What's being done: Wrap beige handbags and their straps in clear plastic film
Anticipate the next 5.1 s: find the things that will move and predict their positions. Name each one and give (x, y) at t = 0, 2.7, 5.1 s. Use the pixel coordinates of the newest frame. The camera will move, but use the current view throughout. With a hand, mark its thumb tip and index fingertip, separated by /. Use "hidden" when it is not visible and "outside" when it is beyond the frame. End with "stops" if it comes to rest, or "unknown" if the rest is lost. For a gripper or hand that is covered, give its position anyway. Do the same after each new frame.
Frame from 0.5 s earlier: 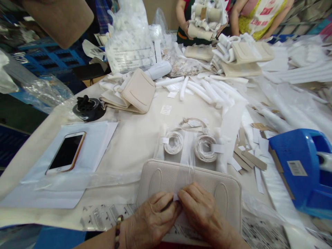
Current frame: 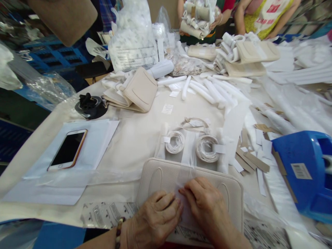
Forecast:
beige handbag with coiled straps: (190, 190) (187, 197) hidden

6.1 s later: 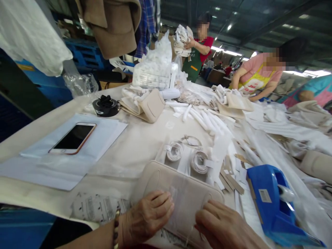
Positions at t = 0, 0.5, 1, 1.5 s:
beige handbag with coiled straps: (179, 201) (168, 191) (178, 193) (179, 203)
piece of clear tape: (190, 234) (172, 194) hidden hidden
left hand: (168, 217)/(176, 210) (169, 214)/(173, 212) (166, 211)/(168, 216) (139, 183)/(144, 176)
right hand: (192, 211)/(193, 225) (179, 182)/(177, 187) (170, 215)/(167, 203) (222, 230)/(222, 213)

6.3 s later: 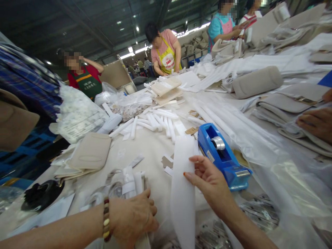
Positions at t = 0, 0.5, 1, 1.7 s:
beige handbag with coiled straps: (124, 225) (124, 224) (123, 223) (123, 233)
white foam wrapping strip: (184, 188) (163, 184) (153, 204) (152, 201)
right hand: (186, 171)/(191, 159) (167, 169)/(174, 155) (153, 221)/(156, 208) (157, 209)/(154, 205)

